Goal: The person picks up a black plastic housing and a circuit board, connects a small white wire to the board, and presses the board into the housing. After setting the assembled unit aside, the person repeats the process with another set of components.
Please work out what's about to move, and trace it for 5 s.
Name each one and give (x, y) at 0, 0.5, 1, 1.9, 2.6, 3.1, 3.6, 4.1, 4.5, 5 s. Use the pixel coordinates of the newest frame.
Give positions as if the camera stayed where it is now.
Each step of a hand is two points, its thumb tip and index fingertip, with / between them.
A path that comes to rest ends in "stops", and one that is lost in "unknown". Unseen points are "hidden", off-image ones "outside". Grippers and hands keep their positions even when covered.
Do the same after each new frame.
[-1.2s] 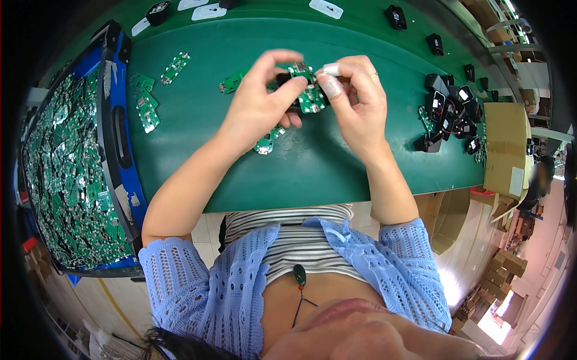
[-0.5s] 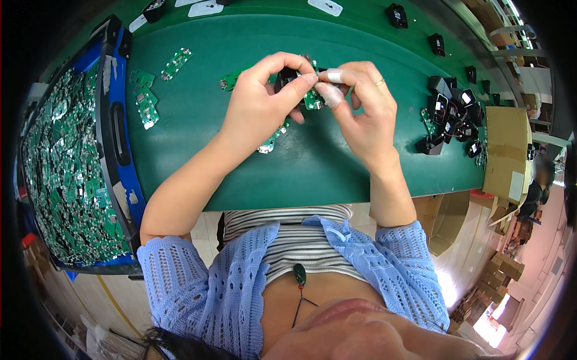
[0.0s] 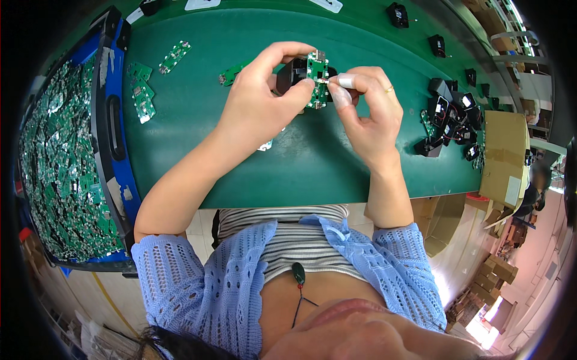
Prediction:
black plastic housing: (296, 76) (300, 77) (305, 76) (310, 57) (307, 66) (331, 73) (329, 72) (342, 26) (338, 3) outside
green circuit board: (316, 79) (320, 77) (326, 73) (324, 64) (297, 95) (334, 79) (330, 69) (340, 27) (338, 3) outside
black plastic housing: (398, 15) (398, 15) (398, 15) (398, 15) (398, 15) (398, 15) (398, 15) (398, 15) outside (412, 17)
left hand: (312, 79)/(315, 50) (312, 84)/(316, 57) (311, 83)/(325, 52) (318, 74)/(305, 42) (308, 77)/(312, 58) (321, 74)/(320, 62) (324, 82)/(318, 57) (340, 24)/(337, 14) outside (358, 1)/outside
right hand: (332, 86)/(342, 79) (330, 90)/(341, 82) (336, 86)/(345, 82) (324, 83)/(339, 64) (316, 103)/(313, 84) (335, 82)/(346, 79) (330, 83)/(341, 72) (340, 39)/(348, 23) outside (365, 31)/(376, 10)

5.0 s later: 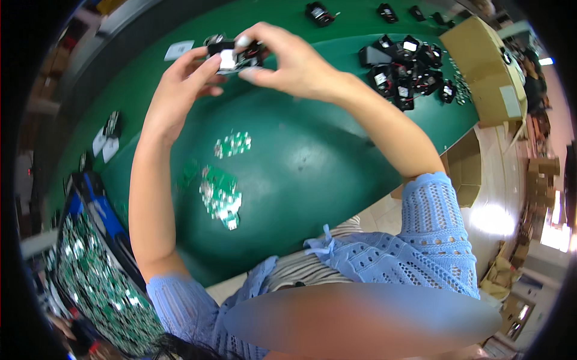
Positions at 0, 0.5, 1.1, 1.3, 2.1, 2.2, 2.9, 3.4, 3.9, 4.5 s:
black plastic housing: (236, 57) (168, 158) (181, 179) (181, 183) (181, 195) (189, 192) (167, 224) (172, 221) (168, 220) (166, 228)
green circuit board: (233, 145) (233, 145) (236, 113) (207, 145) (208, 148) (214, 152) (213, 157) (222, 165) stops
left hand: (220, 54)/(217, 48) (169, 135)/(170, 121) (195, 140)/(197, 135) (200, 142)/(200, 137) (209, 144)/(206, 137) (214, 143)/(213, 139) (217, 157)/(212, 154) (221, 161)/(218, 149) (218, 165)/(205, 139) (220, 168)/(208, 139)
right hand: (248, 72)/(243, 45) (236, 123)/(234, 104) (258, 110)/(259, 96) (236, 138)/(241, 115) (232, 149)/(239, 124) (232, 147)/(227, 124) (233, 152)/(237, 142) (238, 148)/(236, 141) (242, 146)/(234, 145) (246, 151)/(244, 141)

